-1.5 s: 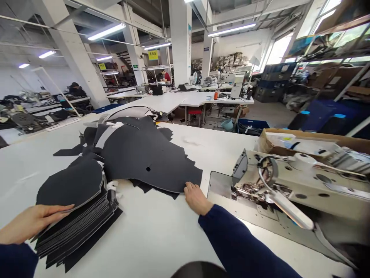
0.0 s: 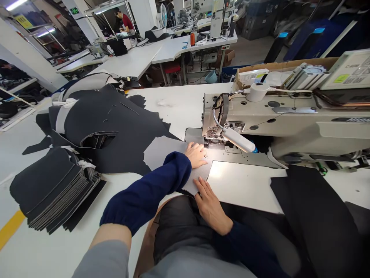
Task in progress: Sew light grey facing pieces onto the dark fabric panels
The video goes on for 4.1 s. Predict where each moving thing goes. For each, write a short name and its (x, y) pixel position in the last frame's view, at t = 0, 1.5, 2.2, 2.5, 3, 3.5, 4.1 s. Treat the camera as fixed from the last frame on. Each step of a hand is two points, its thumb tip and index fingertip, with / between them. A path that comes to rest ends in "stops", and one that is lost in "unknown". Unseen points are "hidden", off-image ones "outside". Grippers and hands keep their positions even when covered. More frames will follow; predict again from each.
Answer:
large dark fabric panel: (124, 143) (126, 134) (133, 131) stops
light grey facing piece with dark back: (166, 153) (169, 140) (177, 145) (178, 143) (177, 138) (177, 134) (176, 130)
left hand: (207, 163)/(204, 157) (203, 140)/(202, 139) (189, 165)/(201, 161) (195, 160)/(205, 155) (190, 156)/(202, 154) (195, 150)/(204, 147) (197, 146)/(206, 141)
right hand: (201, 197)/(196, 198) (205, 173)/(200, 175) (189, 184)/(189, 172) (192, 176)/(194, 165) (181, 172)/(185, 160) (187, 163)/(187, 154) (190, 158)/(189, 150)

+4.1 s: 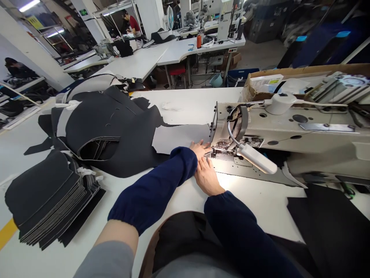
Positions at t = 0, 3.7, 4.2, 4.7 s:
large dark fabric panel: hidden (106, 117) (112, 130) (133, 160)
left hand: (203, 155)/(212, 150) (143, 132)/(142, 131) (156, 162)/(152, 159) (31, 202)/(39, 185)
right hand: (195, 169)/(195, 160) (178, 188)/(172, 182) (180, 181)/(179, 165) (187, 202)/(168, 198)

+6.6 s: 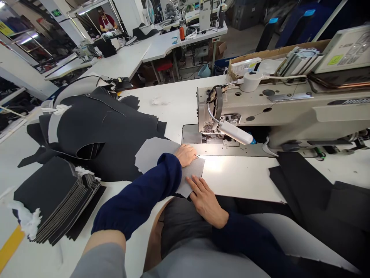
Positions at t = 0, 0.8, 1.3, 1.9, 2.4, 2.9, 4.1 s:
large dark fabric panel: (119, 139) (122, 132) (125, 132) (125, 135) (125, 133) (127, 132) (120, 139)
light grey facing piece with dark back: (162, 154) (167, 140) (174, 143) (174, 143) (174, 140) (174, 133) (176, 129)
left hand: (197, 156)/(194, 156) (200, 136)/(198, 137) (193, 166)/(199, 156) (193, 163)/(202, 157) (195, 154)/(198, 155) (201, 144)/(201, 144) (184, 138)/(190, 134)
right hand: (193, 195)/(191, 193) (205, 165)/(201, 169) (204, 165)/(201, 168) (189, 181)/(190, 168) (187, 171)/(189, 160) (191, 158)/(190, 152) (201, 164)/(197, 160)

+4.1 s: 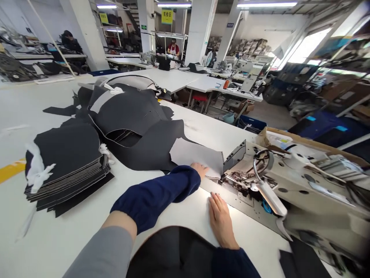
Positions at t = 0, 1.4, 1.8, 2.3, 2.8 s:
large dark fabric panel: (147, 139) (160, 137) stops
light grey facing piece with dark back: (197, 157) (191, 168) stops
left hand: (203, 170)/(208, 169) (192, 180)/(197, 183) (191, 182)/(196, 184) (190, 185)/(195, 187) (188, 187)/(194, 189)
right hand: (211, 205)/(208, 198) (215, 202)/(211, 187) (216, 201)/(211, 187) (216, 201)/(211, 188) (214, 204)/(209, 193)

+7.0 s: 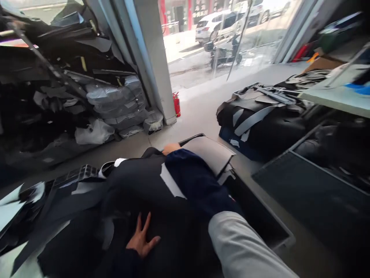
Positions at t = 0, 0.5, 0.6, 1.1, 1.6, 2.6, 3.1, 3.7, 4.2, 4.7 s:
large dark fabric panel: (153, 212) (144, 202) (142, 203) (139, 232) hidden hidden hidden hidden hidden hidden
light grey facing piece with dark back: (172, 183) (172, 188) (168, 187) (160, 199) hidden hidden hidden hidden hidden hidden
left hand: (155, 241)/(149, 218) (167, 239)/(170, 225) (173, 245)/(177, 230) outside unknown
right hand: (160, 152)/(163, 150) (154, 171)/(155, 161) (156, 173)/(158, 165) (93, 204)/(83, 193) unknown

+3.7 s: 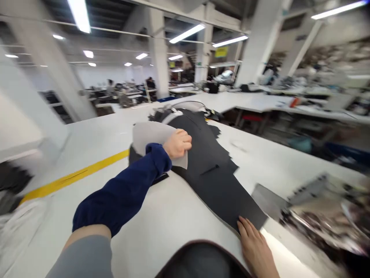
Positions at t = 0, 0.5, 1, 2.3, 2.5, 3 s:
large dark fabric panel: (211, 168) (228, 162) (232, 166) (229, 157) (232, 157) (235, 160)
light grey facing piece with dark back: (157, 141) (214, 203) (221, 196) (227, 185) (227, 186) (233, 198)
left hand: (187, 149)/(186, 154) (272, 251)/(275, 227) (274, 237)/(268, 231) (279, 217)/(276, 215) (281, 222)/(281, 220) (250, 233)/(267, 241)
right hand: (247, 236)/(236, 222) outside/(252, 266) outside (274, 263)/(261, 258) (273, 262)/(261, 259) (251, 258)/(248, 244)

